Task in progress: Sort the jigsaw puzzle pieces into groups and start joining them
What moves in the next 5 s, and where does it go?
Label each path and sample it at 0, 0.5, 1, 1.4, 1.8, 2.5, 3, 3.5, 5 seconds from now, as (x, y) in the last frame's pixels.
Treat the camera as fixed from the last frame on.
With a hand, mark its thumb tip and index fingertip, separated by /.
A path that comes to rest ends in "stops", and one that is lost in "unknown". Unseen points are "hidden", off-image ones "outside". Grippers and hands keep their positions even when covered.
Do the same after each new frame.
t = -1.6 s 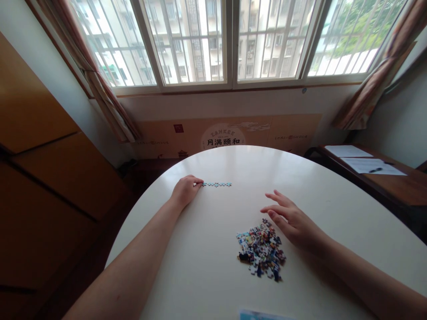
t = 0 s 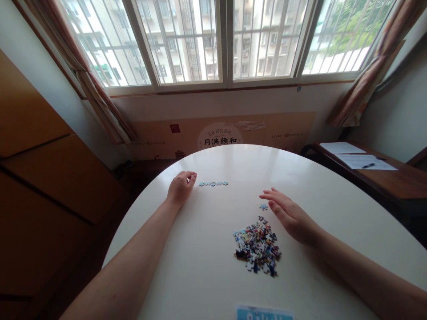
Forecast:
light blue puzzle piece: (264, 207) (264, 207) (271, 197) stops
blue and pink puzzle piece: hidden hidden (260, 219) (261, 217) (257, 204) (221, 197) (198, 193) (198, 194) (199, 190)
left hand: (194, 176)/(196, 176) (186, 171)/(184, 181) (182, 171)/(184, 178) (188, 175)/(187, 179) (205, 180)/(204, 185) (244, 216)/(245, 209) (195, 193)/(201, 193) (198, 194)/(200, 195) (196, 190)/(199, 191)
right hand: (268, 203)/(259, 199) (272, 209)/(262, 206) (275, 205)/(267, 195) (273, 216)/(262, 221) (268, 211)/(257, 209) (279, 197)/(270, 201) (277, 201)/(270, 204) stops

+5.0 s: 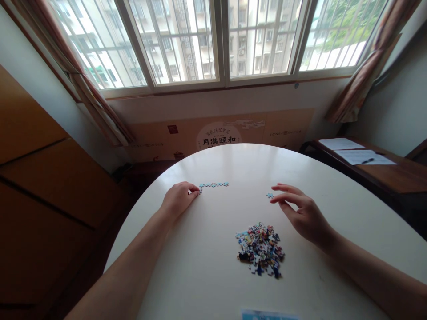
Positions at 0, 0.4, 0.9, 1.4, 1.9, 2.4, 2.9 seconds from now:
pale whitish puzzle piece: hidden hidden hidden (261, 225) (252, 210) (232, 210) (226, 196)
left hand: (197, 192)/(200, 192) (198, 191)/(201, 193) (198, 191)/(201, 192) (201, 187)/(204, 188) (238, 210)/(247, 211) (232, 209)/(232, 213) (223, 196)/(226, 200)
right hand: (280, 202)/(272, 205) (279, 202)/(272, 206) (280, 203)/(272, 207) (275, 223)/(262, 227) (271, 211)/(253, 198) (273, 207)/(262, 202) (273, 209)/(262, 207)

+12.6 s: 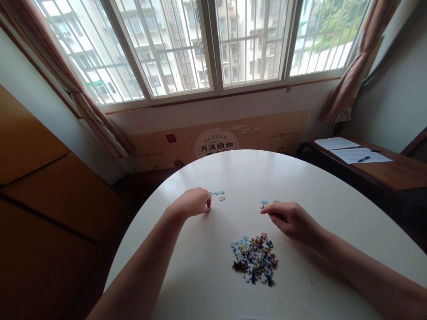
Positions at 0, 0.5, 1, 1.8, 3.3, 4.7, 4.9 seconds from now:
reddish patterned puzzle piece: (208, 210) (215, 200) (215, 199) hidden (216, 198) stops
pink patterned puzzle piece: hidden hidden hidden (264, 236) (252, 222) (242, 219) (245, 220)
left hand: (205, 212)/(207, 211) (212, 201)/(215, 202) (213, 199)/(216, 201) (238, 215)/(227, 222) (240, 230)/(250, 221) (230, 226)/(241, 221) (229, 224)/(239, 216)
right hand: (272, 215)/(261, 216) (271, 216)/(261, 216) (271, 216)/(261, 217) (277, 233)/(263, 239) (272, 222)/(255, 217) (270, 226)/(257, 226) (268, 226)/(253, 224)

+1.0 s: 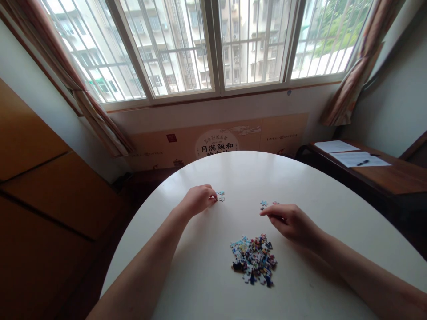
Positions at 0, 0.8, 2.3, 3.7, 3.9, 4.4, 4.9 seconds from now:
pink patterned puzzle piece: hidden (263, 237) (252, 223) (241, 220) (244, 221) (246, 221) (256, 221)
left hand: (213, 200)/(216, 202) (238, 215)/(227, 223) (239, 231)/(249, 222) (229, 227)/(241, 222) (229, 225)/(239, 217) (239, 231)/(245, 230) (229, 231)/(244, 237)
right hand: (271, 217)/(261, 218) (276, 234)/(262, 240) (271, 223)/(255, 219) (269, 227)/(256, 227) (268, 228)/(253, 225) (263, 230)/(247, 221) (268, 229)/(253, 224)

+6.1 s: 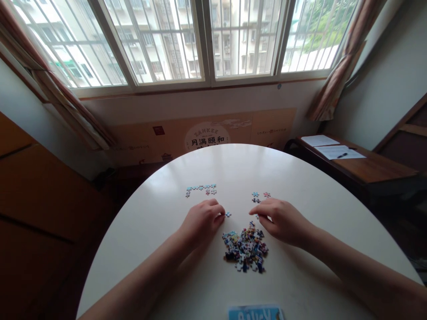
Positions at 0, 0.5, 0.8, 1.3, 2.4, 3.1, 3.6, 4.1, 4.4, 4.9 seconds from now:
white multicolored puzzle piece: (252, 225) (252, 225) (252, 225) (251, 207) stops
dark multicolored puzzle piece: hidden hidden hidden hidden (259, 234) (258, 234) (244, 220) (199, 207) (200, 197) (202, 193)
left hand: (222, 216)/(225, 219) (225, 219)/(235, 217) (228, 222)/(233, 227) (227, 224)/(236, 227) (226, 235)/(249, 235) (249, 253)/(258, 245) (238, 228)/(246, 224) (194, 208)/(198, 214) (198, 198)/(201, 201) (200, 195)/(202, 196)
right hand: (261, 215)/(249, 217) (264, 212)/(250, 211) (267, 218)/(252, 228) (266, 212)/(249, 214) (272, 225)/(260, 238) (270, 229)/(261, 241) (267, 211)/(249, 215) (268, 212)/(252, 219) (267, 213)/(253, 219) (265, 215)/(251, 221)

